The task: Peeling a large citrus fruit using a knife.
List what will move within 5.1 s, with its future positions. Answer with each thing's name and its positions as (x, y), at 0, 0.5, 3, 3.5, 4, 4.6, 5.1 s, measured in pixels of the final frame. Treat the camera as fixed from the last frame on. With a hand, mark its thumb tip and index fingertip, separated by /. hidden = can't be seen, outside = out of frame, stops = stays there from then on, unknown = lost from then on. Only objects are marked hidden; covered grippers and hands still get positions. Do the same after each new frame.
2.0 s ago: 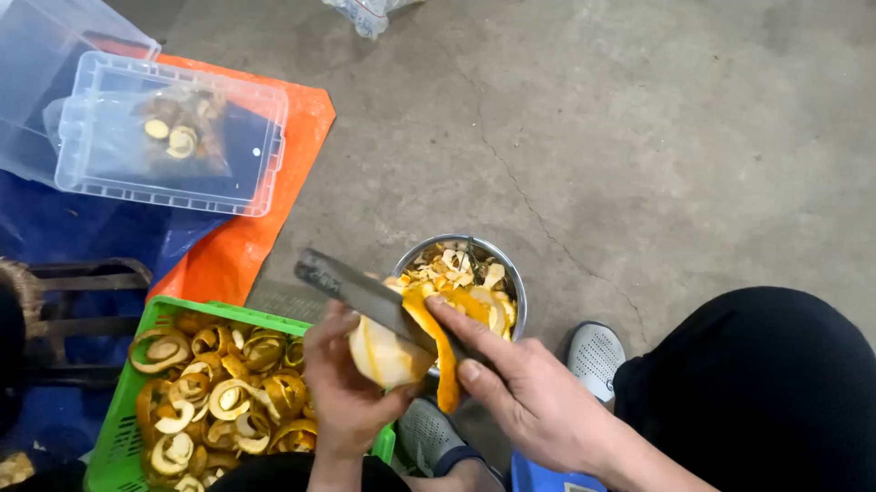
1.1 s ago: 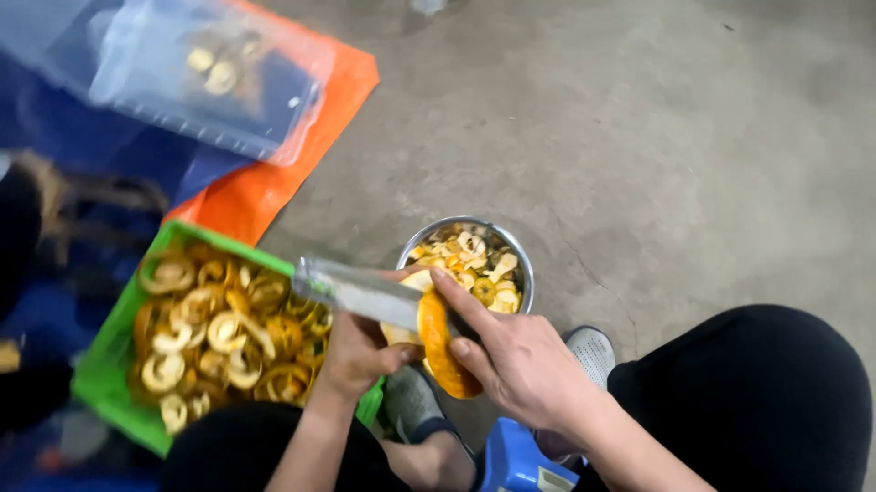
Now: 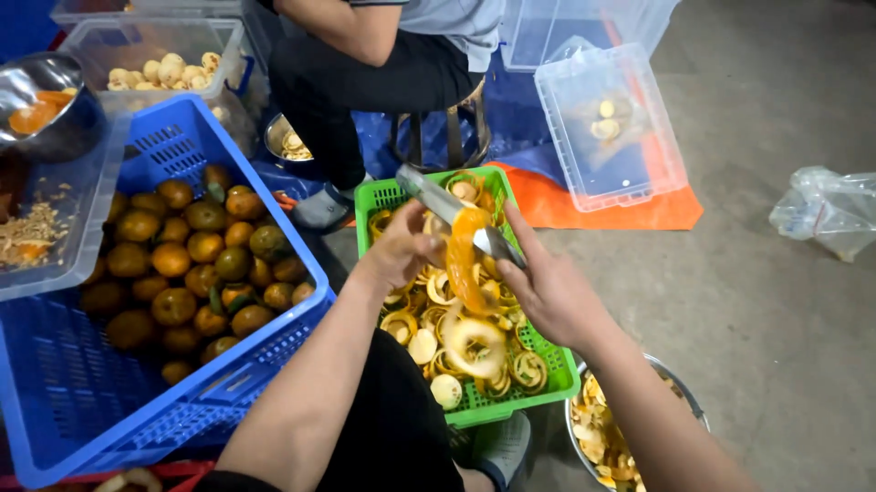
large citrus fruit: (449, 230) (455, 258) (568, 225) (693, 175) (694, 301) (717, 330) (718, 343)
steel kitchen knife: (458, 219) (449, 207) hidden hidden (853, 385) (720, 420) (711, 432)
left hand: (445, 248)/(451, 195) (440, 265)/(452, 223) (589, 232)/(538, 198) (718, 172)/(653, 143) (717, 322)/(713, 292) (717, 367)/(689, 303) (720, 383)/(696, 321)
right hand: (499, 263)/(500, 199) (487, 249)/(490, 197) unknown

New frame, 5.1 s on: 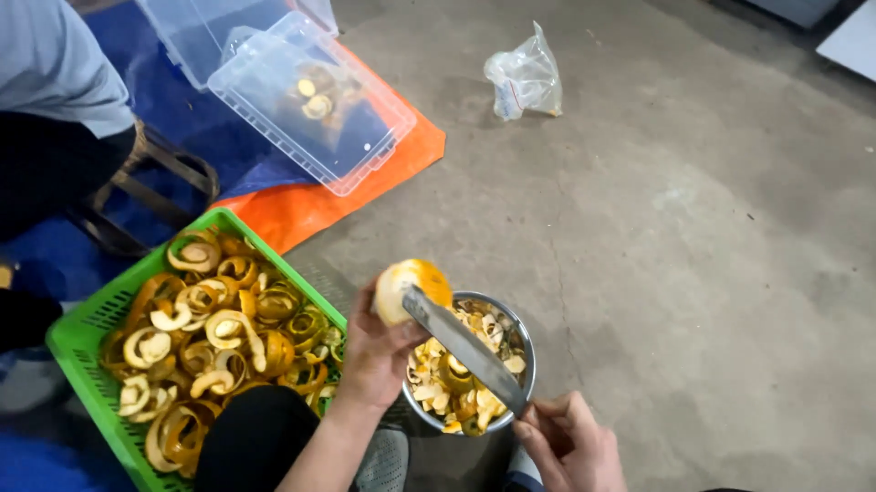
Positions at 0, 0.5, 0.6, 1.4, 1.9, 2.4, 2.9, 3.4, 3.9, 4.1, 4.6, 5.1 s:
large citrus fruit: (412, 292) (427, 345) (420, 344) (427, 401) (411, 344) (407, 346) (407, 356) (384, 376) (396, 343) (401, 341) (391, 342) (393, 353)
steel kitchen knife: (472, 355) (465, 371) (467, 383) (435, 329) (452, 354) (433, 369) (441, 363) (428, 381) (468, 394) (481, 396) (428, 378) (432, 376)
left hand: (421, 333)/(395, 281) (426, 375)/(418, 319) (419, 371)/(417, 317) (403, 394)/(438, 372) (419, 376)/(394, 323) (425, 383)/(381, 329) (410, 396)/(384, 329) (340, 383)/(389, 351) (360, 343)/(396, 329) (361, 335)/(403, 325) (388, 363)/(381, 326) (385, 367)/(402, 341)
right hand: (516, 426)/(538, 429) (501, 447)/(517, 455) (502, 457)/(521, 462) (474, 407)/(487, 411) (481, 424)/(482, 434) (462, 441)/(473, 451) (478, 435)/(491, 446) (478, 439)/(498, 446) (485, 425)/(476, 445) (480, 418)/(481, 438) (472, 435)/(485, 440) (476, 433)/(488, 433)

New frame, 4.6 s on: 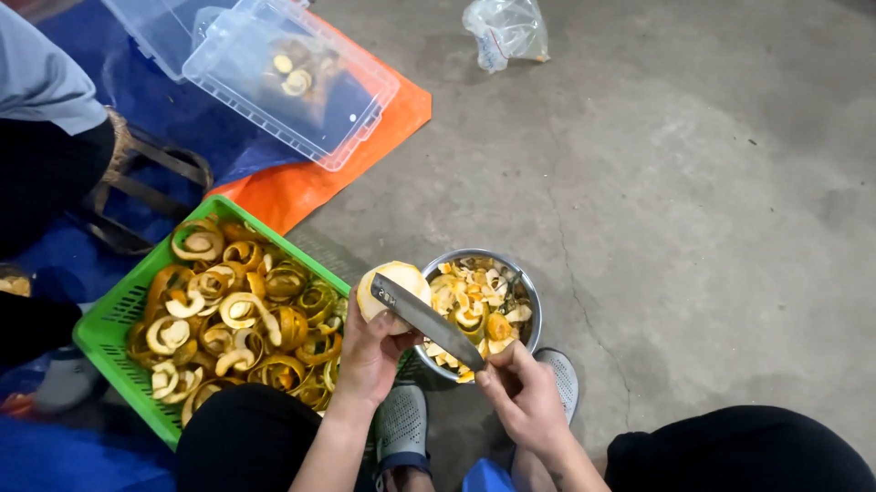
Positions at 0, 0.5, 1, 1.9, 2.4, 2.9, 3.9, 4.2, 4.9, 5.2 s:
large citrus fruit: (393, 295) (396, 304) (396, 321) (417, 338) (405, 309) (424, 302) (409, 311) (424, 342) (438, 347) (424, 336)
steel kitchen knife: (434, 325) (437, 322) (437, 345) (458, 321) (474, 318) (447, 309) (454, 328) (452, 355) (461, 294) (482, 291)
left hand: (392, 314)/(383, 282) (389, 317)/(405, 294) (357, 312)/(408, 311) (376, 309)/(426, 315) (390, 303)/(401, 291) (416, 316)/(425, 294) (387, 306)/(421, 296) (404, 329)/(438, 323) (422, 325)/(455, 334) (406, 313)/(434, 316)
right hand: (481, 372)/(494, 375) (483, 369)/(496, 368) (494, 377)/(506, 366) (511, 362)/(520, 358) (504, 350)/(518, 363) (492, 357)/(506, 362) (507, 363)/(521, 359) (511, 386)/(524, 375) (508, 346)/(510, 308) (509, 339)/(506, 307)

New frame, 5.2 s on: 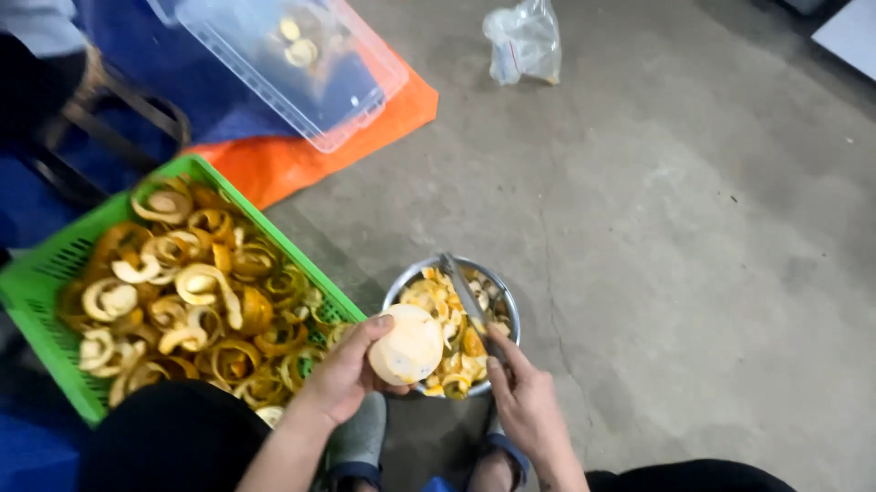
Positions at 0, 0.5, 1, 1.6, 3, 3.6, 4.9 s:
large citrus fruit: (405, 344) (384, 311) (374, 292) (368, 287) (391, 311) (428, 358) (460, 376)
steel kitchen knife: (471, 305) (475, 313) (456, 311) (415, 336) (439, 329) (470, 331) (512, 349)
left hand: (390, 318)/(417, 324) (368, 301)/(386, 287) (359, 300)/(353, 274) (355, 298)/(342, 276) (376, 314)/(380, 280) (441, 391)/(432, 322) (455, 411)/(475, 357)
right hand: (493, 360)/(493, 325) (487, 379)/(506, 350) (481, 376)/(493, 369) (453, 400)/(466, 388) (479, 394)/(490, 383) (498, 387)/(511, 359) (546, 409)/(552, 365)

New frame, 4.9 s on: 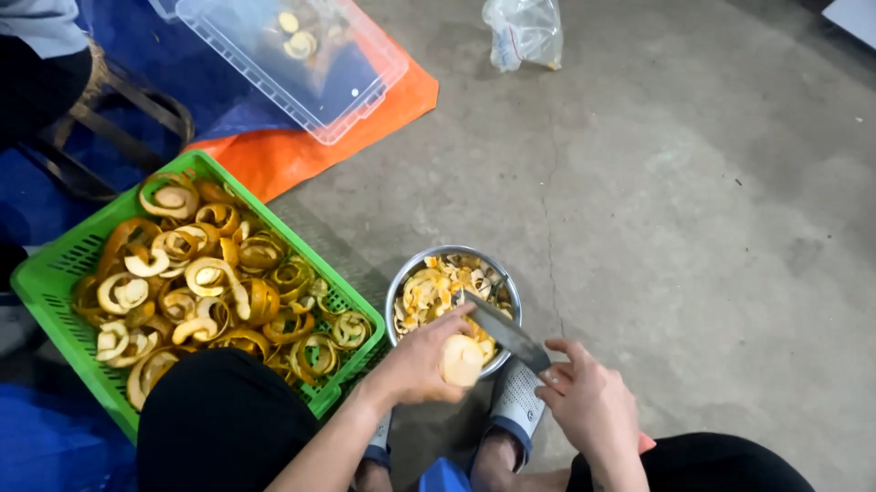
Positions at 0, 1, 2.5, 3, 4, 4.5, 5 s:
large citrus fruit: (458, 359) (452, 360) (437, 299) (445, 298) (450, 324) (436, 308) (439, 308)
steel kitchen knife: (509, 333) (515, 344) (470, 300) (469, 325) (465, 341) (462, 335) (470, 327)
left hand: (454, 393)/(473, 341) (444, 397)/(466, 339) (432, 309)/(428, 275) (449, 340)/(437, 271) (445, 376)/(453, 288) (451, 352)/(432, 276) (457, 357)/(437, 279)
right hand: (543, 391)/(548, 348) (556, 399)/(559, 348) (509, 378)/(530, 354) (535, 379)/(552, 361) (540, 394)/(553, 362) (535, 388)/(551, 364) (539, 386)/(557, 360)

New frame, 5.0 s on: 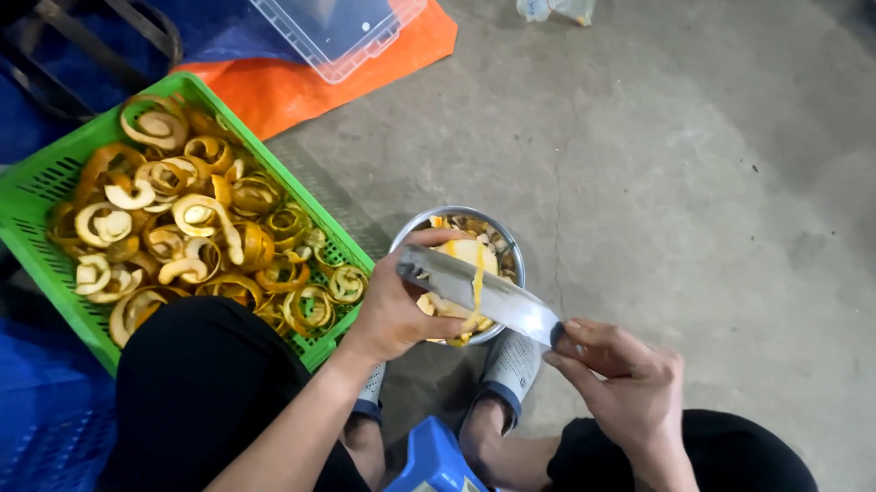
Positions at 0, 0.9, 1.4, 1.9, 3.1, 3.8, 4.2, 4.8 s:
large citrus fruit: (461, 273) (455, 266) (452, 262) (455, 265) (433, 250) (446, 256) (452, 268) (449, 263)
steel kitchen knife: (485, 295) (488, 303) (493, 296) (506, 289) (505, 300) (507, 294) (519, 300) (523, 307)
left hand: (477, 325)/(460, 242) (465, 309)/(452, 232) (466, 307)/(448, 233) (470, 312)/(450, 230) (459, 291)/(428, 216) (461, 297)/(441, 219) (461, 310)/(452, 230) (451, 306)/(449, 225)
right hand: (551, 360)/(573, 336) (552, 358)/(572, 343) (552, 354)/(574, 338) (562, 353)/(582, 331) (563, 357)/(586, 343) (569, 355)/(591, 340) (577, 360)/(598, 334) (588, 370)/(608, 351)

